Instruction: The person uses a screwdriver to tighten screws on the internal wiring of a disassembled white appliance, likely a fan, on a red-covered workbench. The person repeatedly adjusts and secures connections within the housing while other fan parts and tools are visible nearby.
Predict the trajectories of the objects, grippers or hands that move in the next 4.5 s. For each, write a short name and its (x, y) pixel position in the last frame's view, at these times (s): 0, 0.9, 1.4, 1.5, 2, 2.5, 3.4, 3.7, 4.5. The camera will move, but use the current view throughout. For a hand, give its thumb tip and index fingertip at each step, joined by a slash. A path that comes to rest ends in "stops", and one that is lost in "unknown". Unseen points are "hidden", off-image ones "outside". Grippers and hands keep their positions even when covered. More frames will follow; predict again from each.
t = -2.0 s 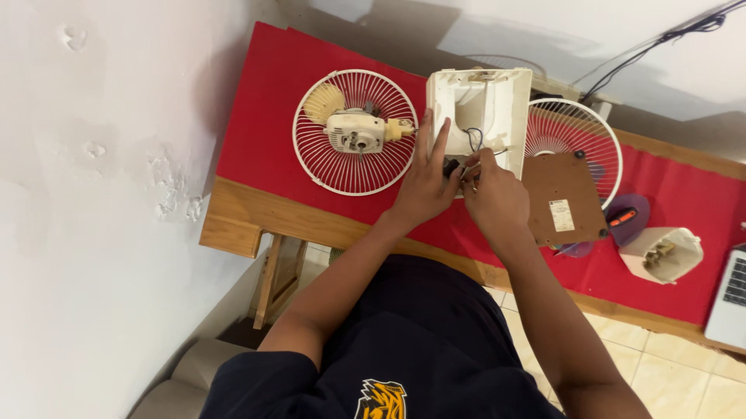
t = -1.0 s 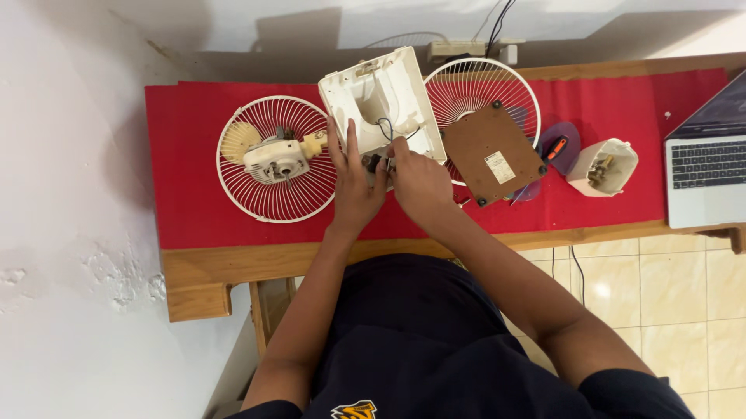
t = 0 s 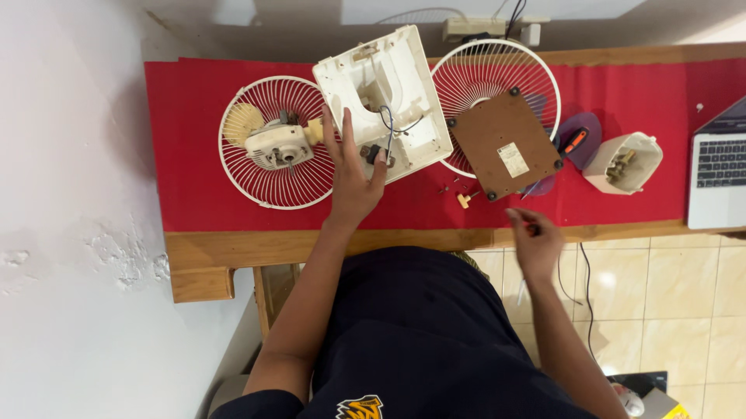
long screwdriver with orange and black handle: (534, 230) (476, 210) (471, 200) (470, 198) (464, 184) (450, 177) (426, 165) (418, 166) (397, 150)
left hand: (384, 151)/(343, 109) (384, 151)/(347, 107) (380, 154)/(346, 108) (379, 155)/(344, 108) (375, 157)/(344, 109) (378, 156)/(347, 112) (380, 160)/(347, 109) (377, 156)/(356, 112) (376, 151)/(356, 126)
right hand: (511, 212)/(516, 210) (437, 186)/(426, 163) (432, 178)/(432, 167) (428, 192)/(431, 189) (432, 181)/(424, 165) (392, 167)/(389, 164) (402, 162)/(397, 156) (396, 167)/(394, 150) (377, 147)/(372, 138)

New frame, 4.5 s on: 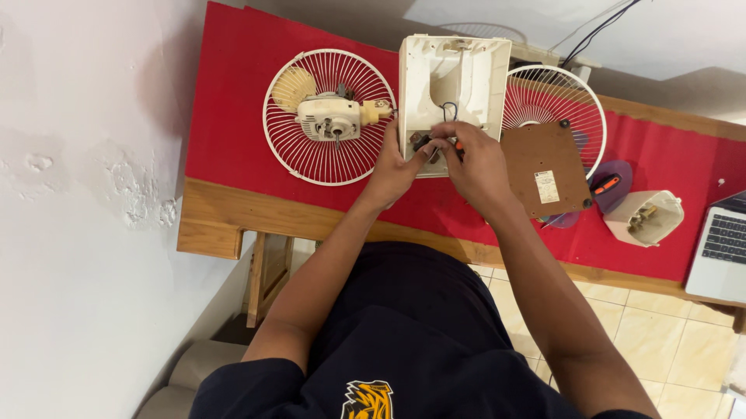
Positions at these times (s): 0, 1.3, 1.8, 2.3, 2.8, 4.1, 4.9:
long screwdriver with orange and black handle: (460, 150) (507, 191) (483, 176) (501, 185) (506, 206) hidden hidden
right hand: (441, 142)/(438, 133) (427, 162)/(435, 132) (433, 159)/(438, 140) (459, 170)/(457, 160) (435, 165)/(451, 145) (438, 173)/(456, 160) (453, 170)/(464, 159)

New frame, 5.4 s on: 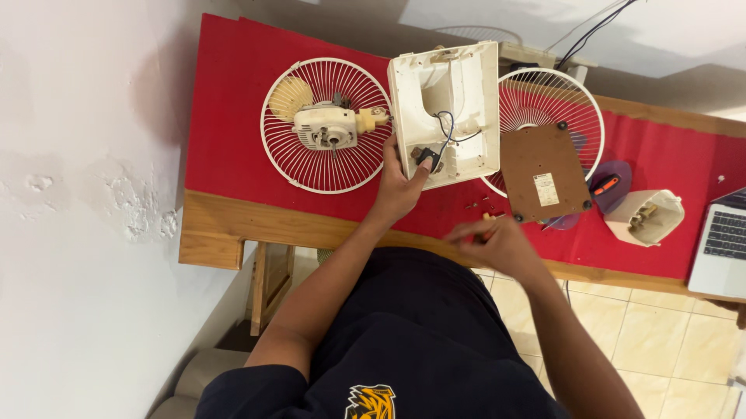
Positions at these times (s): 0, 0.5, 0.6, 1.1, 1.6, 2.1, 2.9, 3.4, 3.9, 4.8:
long screwdriver with orange and black handle: (481, 239) (473, 259) (480, 244) (471, 160) (497, 164) (493, 158) (499, 206) (496, 208) (499, 204) (470, 245)
right hand: (456, 250)/(445, 240) (447, 277)/(439, 267) (451, 259)/(447, 247) (434, 159)/(441, 150) (428, 154)/(429, 147) (416, 170)/(421, 160) (428, 203)/(438, 192) (425, 203)/(435, 185) (431, 203)/(439, 192) (456, 190)/(462, 207)

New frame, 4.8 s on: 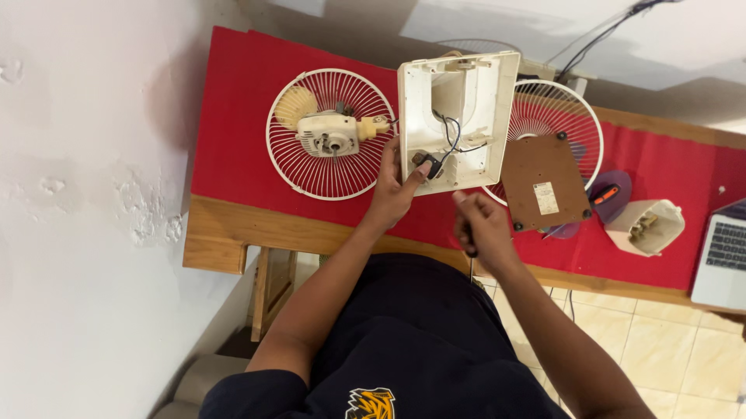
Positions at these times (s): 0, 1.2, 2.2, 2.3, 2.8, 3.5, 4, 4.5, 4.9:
white plastic fan base housing: (456, 122) (459, 122) (441, 112) (441, 114) (447, 121) (445, 120) (444, 118) (446, 122) (447, 124)
long screwdriver with orange and black handle: (471, 251) (445, 229) (486, 222) (483, 224) (495, 201) (491, 193) (492, 201) (491, 203) (485, 193)
right hand: (458, 196)/(464, 213) (430, 175)/(421, 186) (422, 203)/(429, 172) (421, 202)/(428, 172) (438, 197)/(443, 193) (438, 193)/(438, 181) (442, 190)/(437, 174) (438, 194)/(431, 181) (441, 199)/(428, 186)

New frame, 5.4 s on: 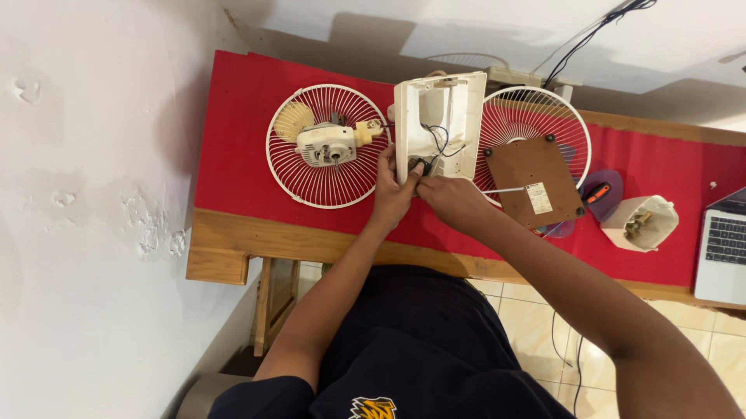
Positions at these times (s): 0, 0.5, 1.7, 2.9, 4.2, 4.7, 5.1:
white plastic fan base housing: (439, 130) (441, 131) (443, 135) (465, 128) (441, 130) stops
long screwdriver with orange and black handle: (478, 192) (476, 190) (444, 195) (459, 238) (490, 218) (437, 181) (439, 183)
left hand: (420, 167)/(401, 144) (420, 167)/(400, 143) (417, 172)/(398, 145) (423, 186)/(431, 155) (422, 166)/(407, 142) stops
right hand: (431, 199)/(425, 190) (431, 196)/(423, 185) (428, 196)/(423, 186) (447, 182)/(445, 186) (437, 185)/(437, 172) (428, 182)/(431, 182) (428, 183)/(432, 180)

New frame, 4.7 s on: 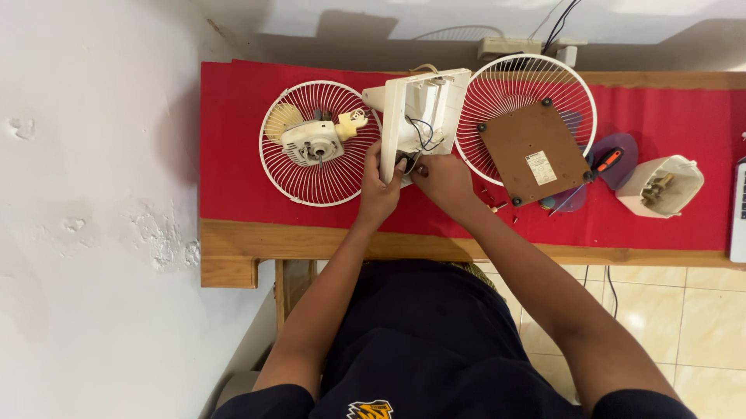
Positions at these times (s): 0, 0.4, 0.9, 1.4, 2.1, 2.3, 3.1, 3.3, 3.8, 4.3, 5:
long screwdriver with orange and black handle: (424, 172) (426, 174) (496, 201) (450, 209) (486, 217) (488, 216) (442, 183) (430, 174) (446, 162) (479, 185) (474, 186)
left hand: (405, 162)/(390, 139) (403, 161)/(388, 139) (391, 159)/(377, 139) stops
right hand: (415, 174)/(418, 173) (414, 176)/(419, 171) (458, 167)/(457, 165) (429, 213)/(421, 178) (420, 205)/(411, 174) (421, 205)/(412, 175) (416, 176)/(420, 167) (403, 171)/(399, 160) (417, 158)/(415, 150) (414, 182)/(423, 182) (413, 179)/(419, 178)

